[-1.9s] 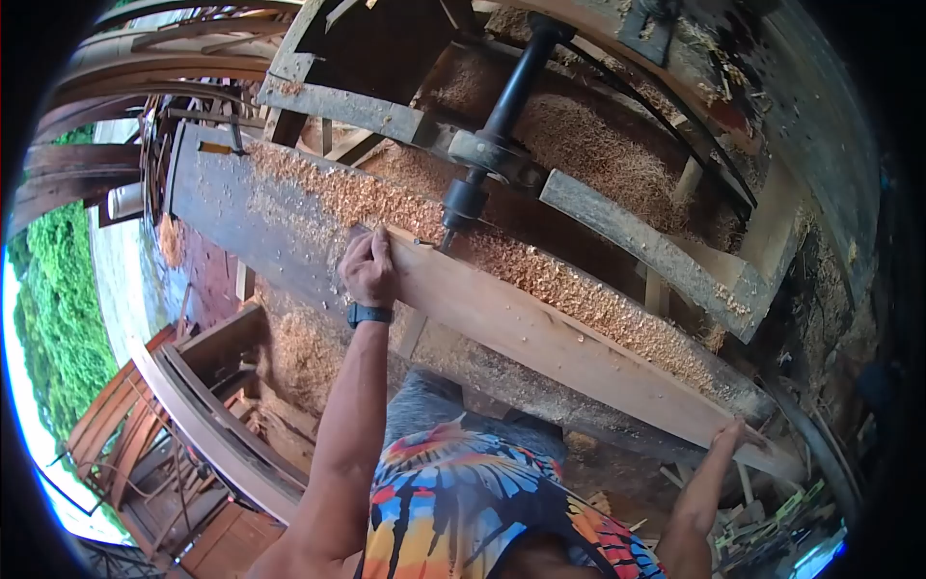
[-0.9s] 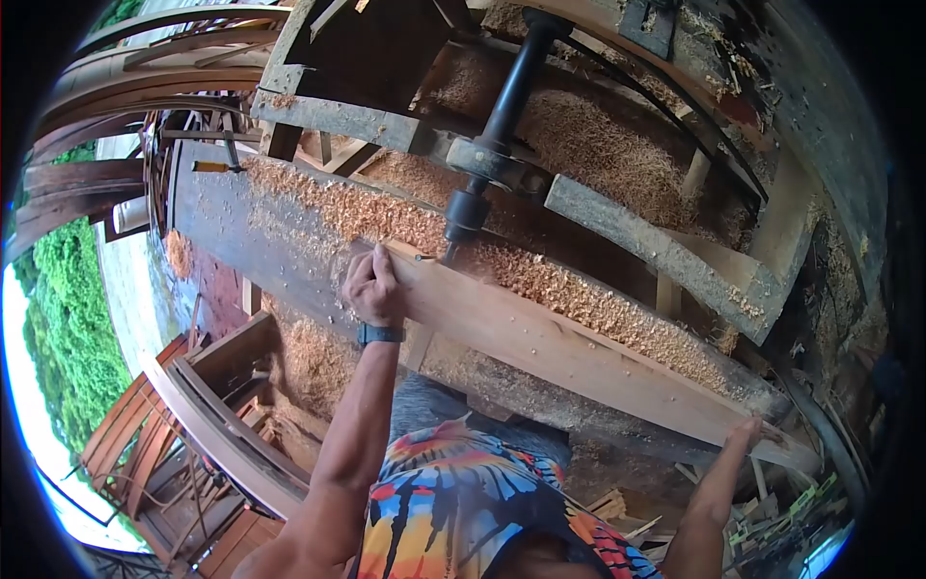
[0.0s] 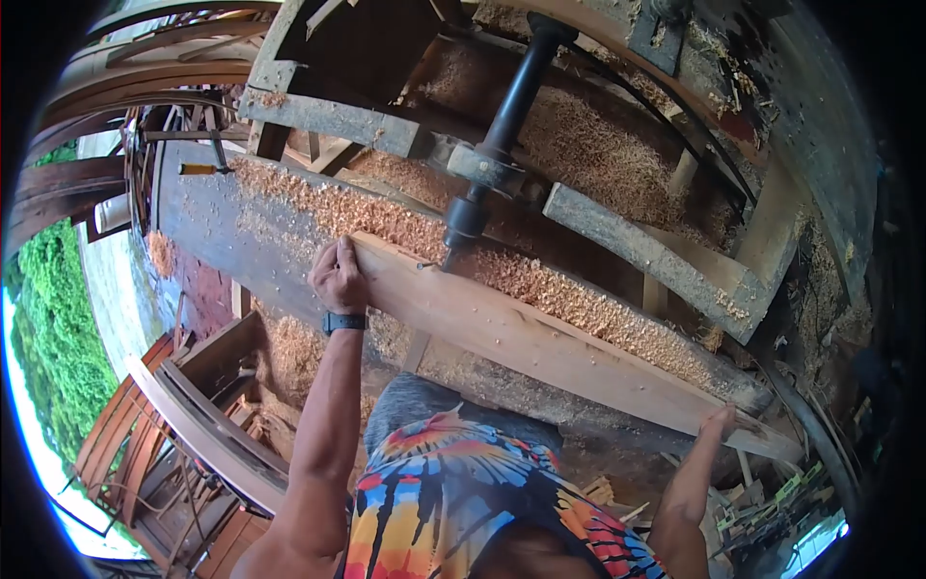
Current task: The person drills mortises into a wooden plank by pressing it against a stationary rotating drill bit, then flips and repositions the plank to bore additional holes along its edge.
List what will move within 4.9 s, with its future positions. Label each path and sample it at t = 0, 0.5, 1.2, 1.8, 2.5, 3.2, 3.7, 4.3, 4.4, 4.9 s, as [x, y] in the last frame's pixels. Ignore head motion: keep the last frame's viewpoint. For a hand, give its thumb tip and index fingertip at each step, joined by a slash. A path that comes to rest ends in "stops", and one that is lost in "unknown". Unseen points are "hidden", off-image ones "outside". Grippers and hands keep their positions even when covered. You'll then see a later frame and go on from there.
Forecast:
long pale wooden plank: [557, 359] [568, 361] [558, 350] [558, 409] [453, 370] [457, 354] [453, 346] stops
left hand: [342, 237]/[347, 241] [381, 257]/[385, 259] [341, 234]/[346, 239] [320, 322]/[327, 328] [204, 238]/[211, 243] [207, 230]/[206, 224] [207, 220]/[210, 212] stops
right hand: [729, 399]/[721, 408] [739, 402]/[734, 415] [732, 396]/[723, 405] [714, 409]/[707, 415] [617, 381]/[642, 417] [622, 377]/[642, 412] stops

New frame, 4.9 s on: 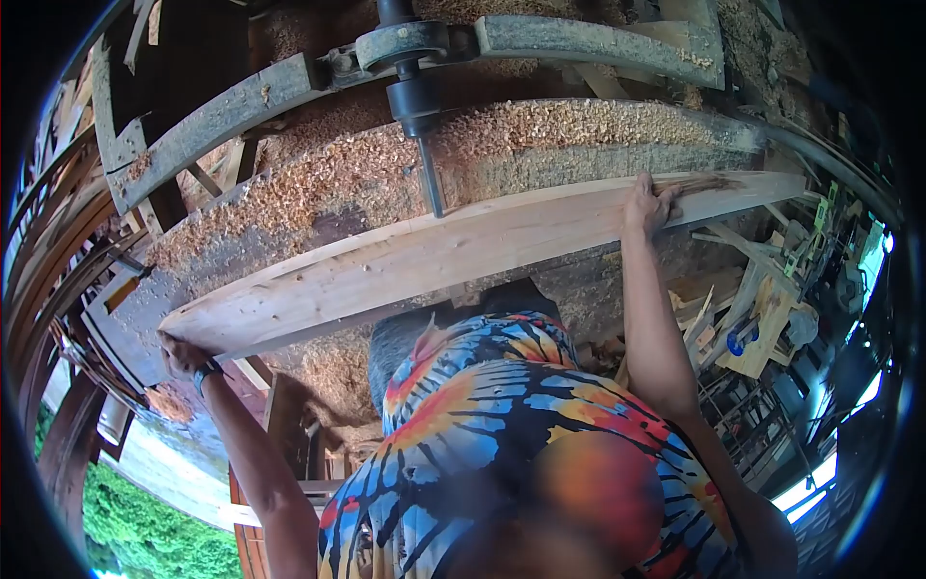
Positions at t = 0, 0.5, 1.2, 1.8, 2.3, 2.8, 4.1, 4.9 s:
long pale wooden plank: [477, 240] [477, 241] [462, 237] [471, 229] [501, 219] [496, 212] [488, 195] [479, 247]
left hand: [167, 336]/[163, 326] [172, 337]/[160, 327] [162, 335]/[161, 328] [176, 294]/[150, 303] [285, 251]/[263, 238] [280, 248]/[260, 234] [279, 232]/[258, 222] [319, 321]/[269, 277]
right hand: [645, 172]/[678, 189] [645, 171]/[679, 189] [646, 166]/[657, 165] [646, 173]/[675, 172] [613, 179]/[638, 160] [611, 172]/[637, 155] [612, 157]/[638, 139] [619, 197]/[637, 170]

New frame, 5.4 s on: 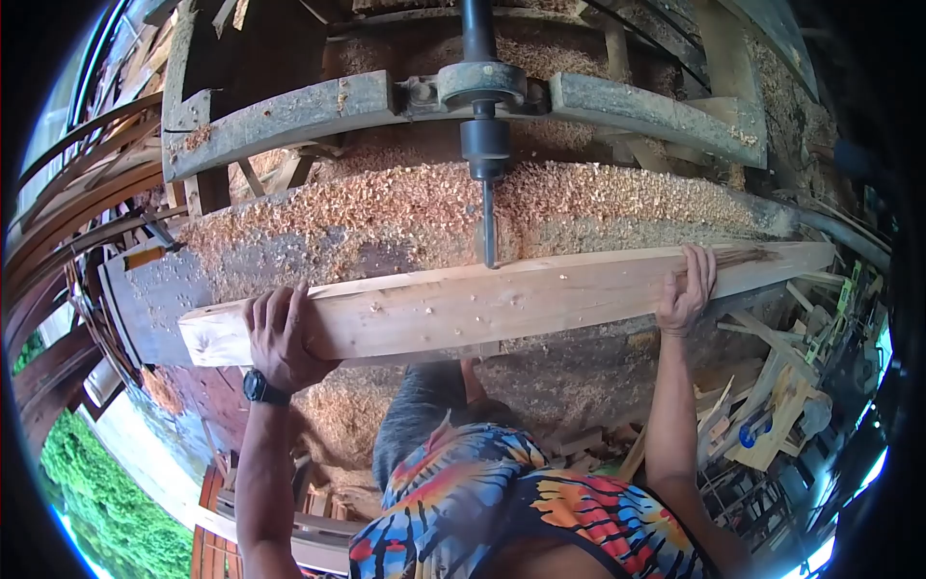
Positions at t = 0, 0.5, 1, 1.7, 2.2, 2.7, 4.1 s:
long pale wooden plank: [521, 300] [516, 297] [519, 293] [519, 262] [518, 252] [522, 320] [506, 294]
left hand: [339, 343]/[304, 281] [338, 339]/[304, 279] [335, 334]/[305, 273] [318, 310]/[295, 233] [313, 294]/[296, 214] [356, 366]/[323, 314] [350, 335]/[324, 269]
right hand: [667, 270]/[687, 245] [669, 272]/[687, 244] [670, 269]/[689, 242] [673, 249]/[691, 224] [673, 240]/[691, 218] [668, 285]/[687, 259] [680, 264]/[696, 240]

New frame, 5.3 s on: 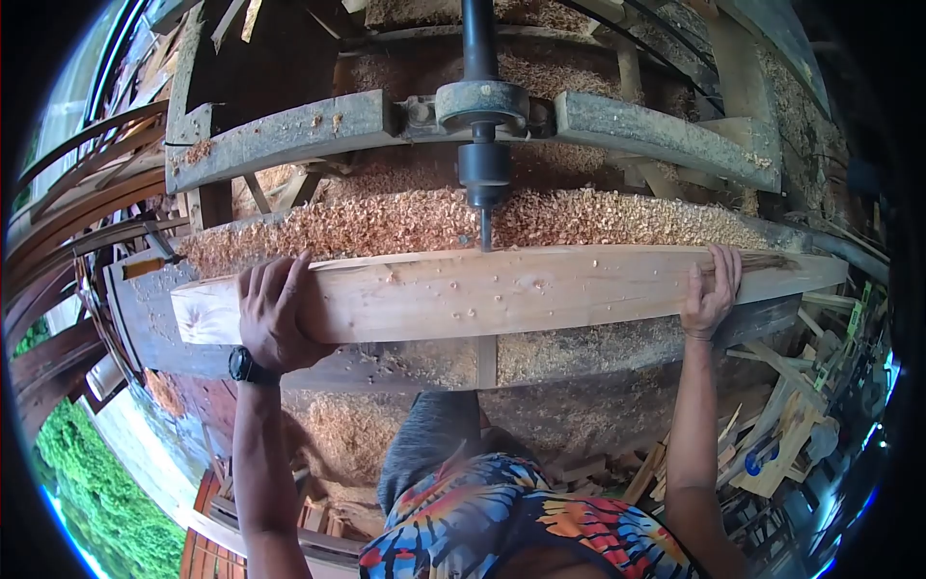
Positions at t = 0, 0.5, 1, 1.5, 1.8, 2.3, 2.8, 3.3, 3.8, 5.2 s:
long pale wooden plank: [511, 289] [506, 284] [521, 333] [522, 342] [516, 338] [502, 332] [499, 331] [504, 320] [508, 297] [520, 333]
left hand: [332, 328]/[309, 248] [330, 328]/[306, 243] [353, 379]/[316, 312] [350, 384]/[316, 321] [348, 376]/[315, 313] [337, 366]/[311, 305] [336, 364]/[310, 299] [327, 352]/[306, 283] [322, 335]/[305, 255] [329, 364]/[312, 313]
right hand: [695, 265]/[712, 244] [697, 258]/[712, 240] [687, 295]/[706, 275] [682, 305]/[702, 281] [683, 303]/[701, 278] [683, 299]/[701, 275] [685, 299]/[701, 275] [683, 290]/[703, 268] [686, 278]/[706, 254] [680, 309]/[700, 283]

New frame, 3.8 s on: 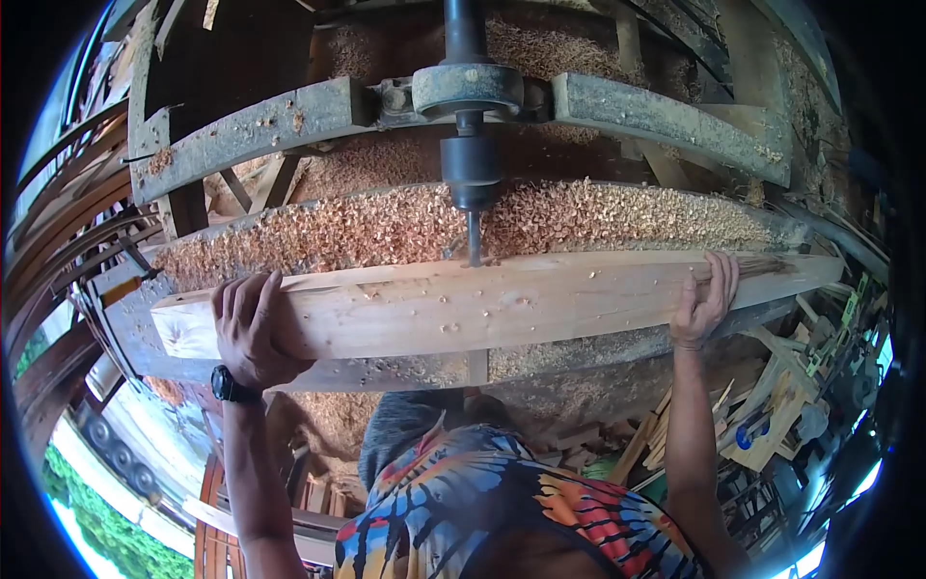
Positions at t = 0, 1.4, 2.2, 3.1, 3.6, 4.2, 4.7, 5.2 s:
long pale wooden plank: [499, 303] [512, 338] [490, 313] [498, 328] [492, 292] [503, 320] [493, 304] [501, 289]
left hand: [306, 342]/[279, 268] [317, 370]/[293, 326] [295, 347]/[279, 290] [314, 363]/[289, 307] [302, 332]/[274, 255] [315, 358]/[294, 296] [314, 345]/[285, 272] [308, 324]/[288, 246]
right hand: [688, 276]/[710, 251] [680, 307]/[701, 279] [684, 288]/[705, 259] [683, 295]/[705, 266] [693, 269]/[712, 244] [690, 288]/[710, 260] [697, 271]/[714, 249] [702, 258]/[718, 235]

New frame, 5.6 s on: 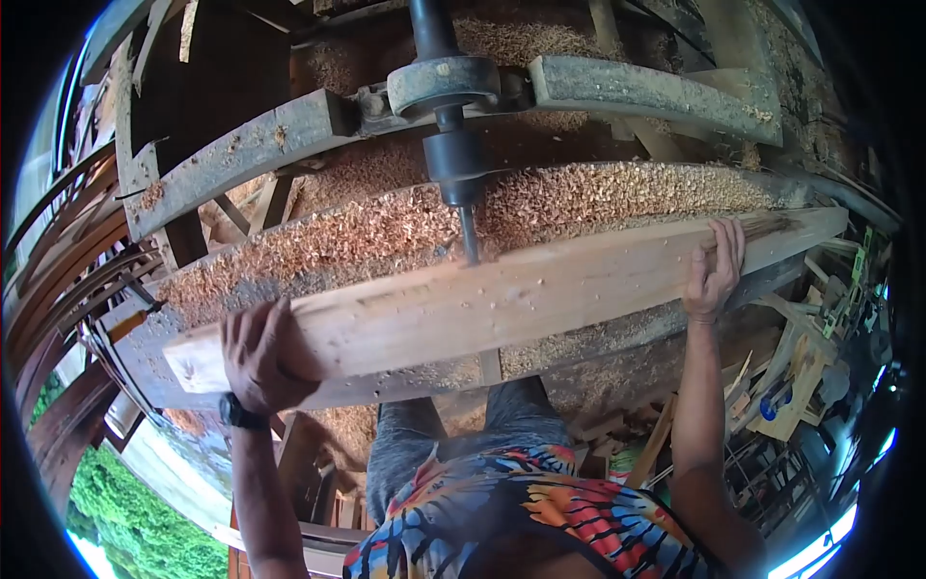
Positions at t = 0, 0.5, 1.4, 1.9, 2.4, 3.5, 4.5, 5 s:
long pale wooden plank: [506, 300] [504, 316] [498, 323] [478, 286] [490, 278] [482, 284] [456, 293] [481, 287]
left hand: [306, 364]/[286, 296] [307, 378]/[288, 319] [303, 383]/[286, 327] [284, 350]/[263, 276] [147, 366]/[154, 355] [167, 340]/[168, 334] [162, 350]/[159, 346] [176, 349]/[175, 339]
right hand: [697, 247]/[714, 220] [692, 256]/[708, 229] [686, 262]/[703, 233] [690, 234]/[705, 207] [727, 196]/[753, 225] [734, 200]/[756, 224] [721, 202]/[730, 218] [733, 197]/[739, 209]

